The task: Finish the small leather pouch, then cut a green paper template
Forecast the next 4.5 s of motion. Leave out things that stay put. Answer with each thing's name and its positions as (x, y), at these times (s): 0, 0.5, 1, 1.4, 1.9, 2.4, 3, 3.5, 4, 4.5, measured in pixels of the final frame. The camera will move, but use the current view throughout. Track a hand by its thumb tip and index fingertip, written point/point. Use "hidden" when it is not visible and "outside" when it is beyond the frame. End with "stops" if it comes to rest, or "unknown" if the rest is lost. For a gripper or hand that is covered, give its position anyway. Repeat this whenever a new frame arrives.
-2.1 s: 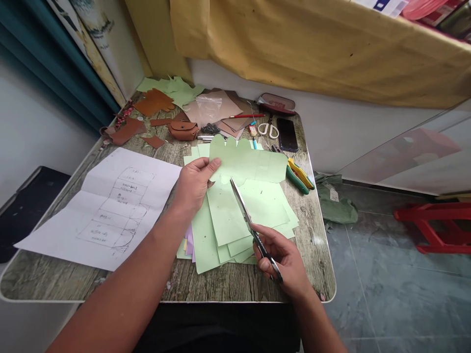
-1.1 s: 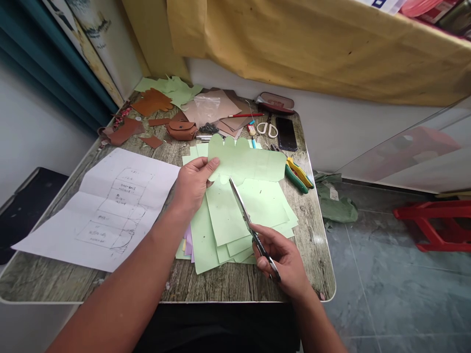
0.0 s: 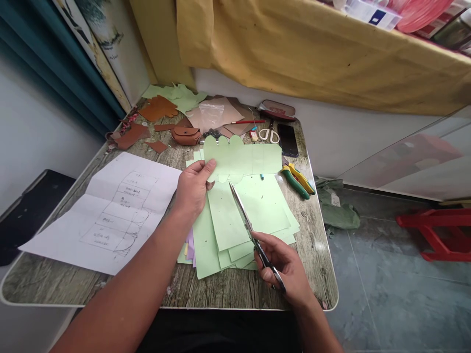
green scalloped paper template: (240, 159) (230, 148) (254, 158) (283, 190) (284, 201) (257, 200) (259, 193) (241, 182) (228, 179) (229, 182)
large black-handled scissors: (254, 236) (257, 234) (267, 228) (277, 241) (275, 224) (275, 231) (284, 223) (275, 225) (270, 232) (268, 235)
left hand: (221, 159)/(211, 172) (217, 159)/(208, 159) (239, 175)/(226, 178) (261, 196)/(251, 190) (264, 202)/(256, 196) (256, 196)/(246, 188) (258, 190)/(240, 186) (239, 176)/(229, 173) (222, 165)/(218, 168) (226, 168)/(221, 170)
right hand: (260, 273)/(251, 235) (266, 268)/(252, 232) (270, 241)/(257, 226) (271, 232)/(262, 217) (268, 214)/(261, 217) (258, 229)/(261, 230) (278, 225)/(272, 226) (271, 244)/(265, 218) (277, 259)/(265, 226) (274, 262)/(263, 230)

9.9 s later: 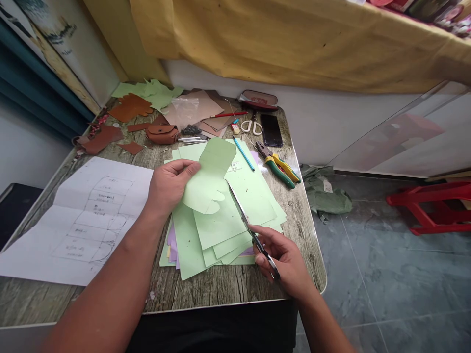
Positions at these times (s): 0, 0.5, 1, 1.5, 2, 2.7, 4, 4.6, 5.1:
green scalloped paper template: (208, 176) (206, 177) (205, 178) (204, 178) (204, 177) (204, 174) (212, 169) (200, 161) (200, 161)
large black-handled scissors: (251, 231) (249, 233) (249, 233) (249, 234) (249, 232) (254, 228) (256, 222) stops
left hand: (202, 164)/(199, 166) (200, 165)/(197, 165) (199, 166)/(197, 167) (199, 166)/(197, 167) (199, 165)/(195, 167) (197, 162)/(194, 165) (205, 172)/(201, 174) (191, 166)/(197, 159) (192, 166)/(196, 162)
right hand: (253, 255)/(247, 228) (252, 257)/(247, 230) (251, 259)/(245, 231) (251, 260)/(245, 231) (251, 258)/(245, 231) (259, 250)/(250, 225) (256, 234)/(251, 216) stops

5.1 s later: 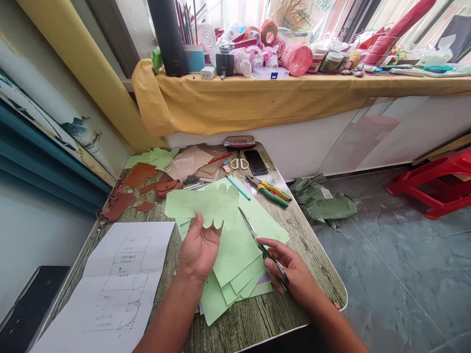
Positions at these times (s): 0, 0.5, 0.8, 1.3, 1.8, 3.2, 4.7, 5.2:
green scalloped paper template: (205, 205) (205, 205) (205, 205) (205, 205) (226, 223) (239, 246) (241, 248) (249, 229)
large black-handled scissors: (261, 247) (261, 247) (261, 247) (261, 246) (265, 246) (263, 230) (275, 227) (288, 234)
left hand: (199, 211)/(202, 207) (198, 211)/(203, 203) (200, 210)/(203, 203) (199, 210)/(202, 203) (225, 216)/(223, 213) (242, 235)/(234, 207) (242, 239)/(237, 240) (209, 223)/(230, 212)
right hand: (262, 257)/(255, 242) (262, 257)/(255, 241) (262, 258)/(255, 241) (261, 257)/(255, 242) (266, 259)/(258, 249) (260, 246)/(262, 247) (276, 238)/(269, 230) (277, 223)/(276, 225)

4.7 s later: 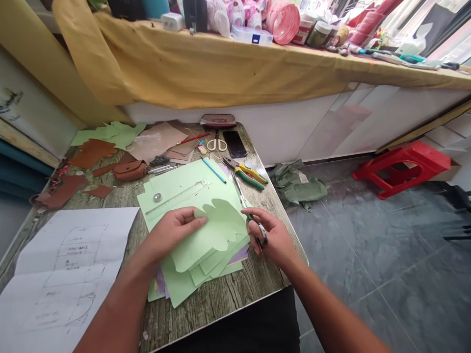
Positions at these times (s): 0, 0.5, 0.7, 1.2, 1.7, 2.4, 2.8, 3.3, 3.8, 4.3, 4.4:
green scalloped paper template: (210, 232) (219, 212) (225, 193) (198, 204) (168, 191) (170, 191) (173, 191) stops
large black-handled scissors: (247, 210) (258, 216) (261, 213) (243, 226) (234, 242) (226, 247) stops
left hand: (210, 223)/(206, 224) (167, 208)/(199, 196) (207, 229)/(216, 206) (194, 201)/(197, 204) (169, 189)/(169, 195) (171, 190)/(170, 189) (175, 190)/(173, 190) (176, 191)/(174, 190) (178, 191)/(176, 192) stops
right hand: (246, 221)/(240, 213) (247, 205)/(248, 208) (252, 195)/(253, 198) (232, 213)/(231, 211) (236, 260)/(230, 233) (231, 277)/(223, 243) (233, 276)/(225, 241) (234, 275)/(226, 242) stops

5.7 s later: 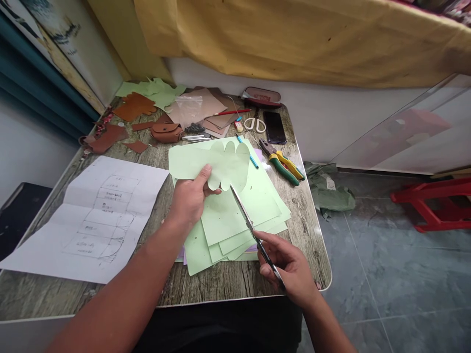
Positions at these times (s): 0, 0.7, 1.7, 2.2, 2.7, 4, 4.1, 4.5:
left hand: (215, 163)/(210, 165) (214, 163)/(210, 165) (210, 160)/(204, 172) (211, 160)/(204, 172) (213, 163)/(208, 173) stops

